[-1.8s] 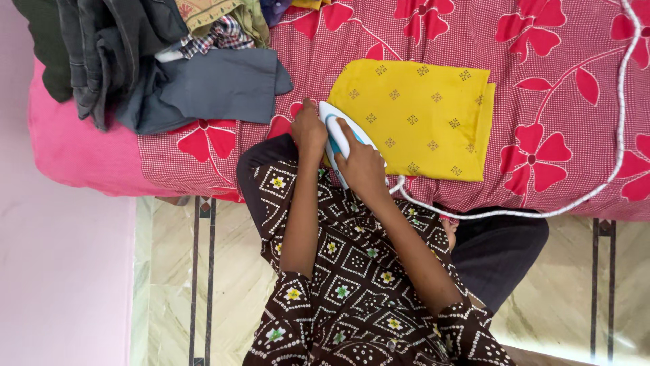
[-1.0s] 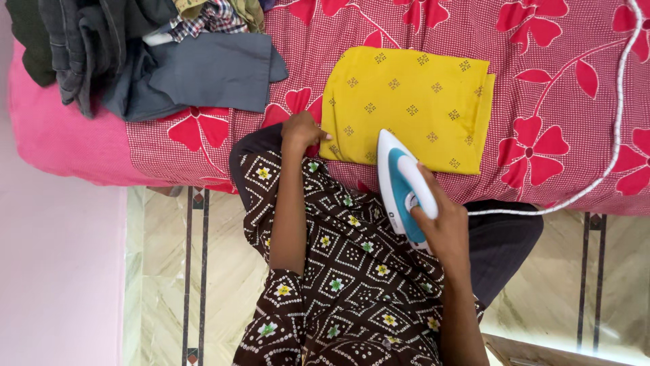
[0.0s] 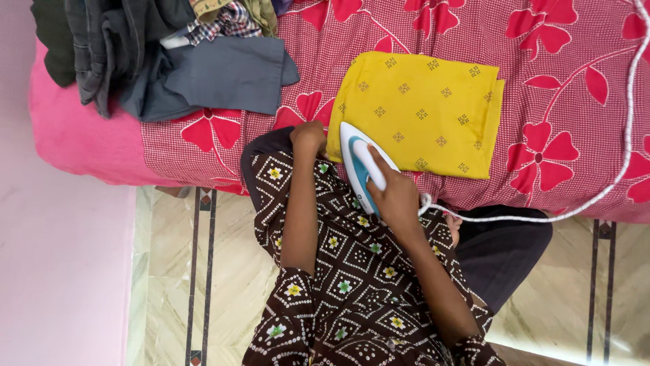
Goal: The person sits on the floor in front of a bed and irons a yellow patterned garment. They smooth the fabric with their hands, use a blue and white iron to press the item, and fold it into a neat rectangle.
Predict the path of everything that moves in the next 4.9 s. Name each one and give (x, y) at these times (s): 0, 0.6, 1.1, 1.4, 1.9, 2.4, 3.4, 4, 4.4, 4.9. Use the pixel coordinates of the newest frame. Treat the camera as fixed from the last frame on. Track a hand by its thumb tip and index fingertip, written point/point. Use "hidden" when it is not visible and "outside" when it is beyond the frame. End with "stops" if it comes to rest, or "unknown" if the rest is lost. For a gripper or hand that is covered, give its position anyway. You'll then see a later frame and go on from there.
blue and white iron: (368, 169) (358, 166) (361, 161) (358, 137) (373, 121) (382, 122) (483, 155) (489, 151) (496, 153) (499, 155)
left hand: (324, 157)/(316, 139) (323, 154)/(318, 141) (322, 155)/(316, 142) (320, 157)/(314, 145) (320, 157)/(314, 148) (320, 160)/(312, 155) (316, 159)/(311, 157) (431, 123)/(417, 109) (480, 140)/(482, 109) (471, 138)/(476, 110)
right hand: (370, 181)/(373, 144) (349, 182)/(349, 143) (357, 177)/(359, 138) (358, 142)/(363, 104) (372, 124)/(385, 88) (389, 121)/(404, 84) (498, 157)/(529, 131) (503, 156)/(540, 132) (507, 164)/(528, 150) (507, 172)/(509, 168)

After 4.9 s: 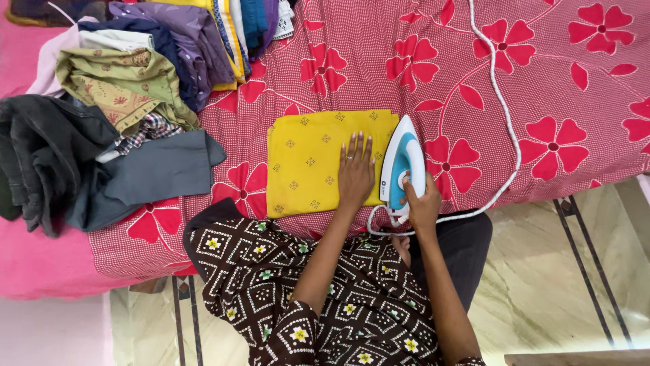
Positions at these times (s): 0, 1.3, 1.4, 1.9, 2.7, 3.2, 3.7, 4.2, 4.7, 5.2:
blue and white iron: (403, 166) (444, 164) stops
left hand: (373, 160)/(368, 136) (371, 161)/(367, 139) (370, 162)/(366, 139) (369, 159)/(364, 136) (369, 159)/(360, 135) (318, 131)/(297, 111) (253, 104)/(260, 101) (268, 127)/(268, 117) stops
right hand: (405, 179)/(408, 176) (453, 168)/(462, 160) (425, 165)/(428, 159) (392, 145)/(397, 145) (369, 153)/(366, 135) stops

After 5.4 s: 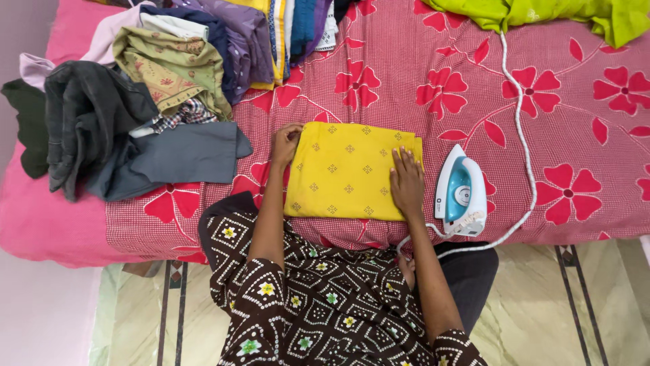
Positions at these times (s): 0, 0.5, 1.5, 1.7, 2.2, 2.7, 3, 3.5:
blue and white iron: (460, 192) (460, 192) (457, 202) (461, 202) (437, 199) (428, 204) stops
left hand: (303, 133)/(306, 129) (303, 135)/(306, 126) (311, 161)/(297, 144) (396, 238)/(389, 204) (407, 271)/(412, 240) (381, 301)/(390, 293) (391, 288)/(392, 291) (422, 299)/(426, 288)
right hand: (393, 170)/(396, 150) (393, 169)/(396, 150) (463, 217)/(492, 205) (463, 219)/(483, 210) (441, 222)/(461, 207) (415, 302)/(424, 299) (411, 317)/(416, 311) (444, 284)/(441, 276)

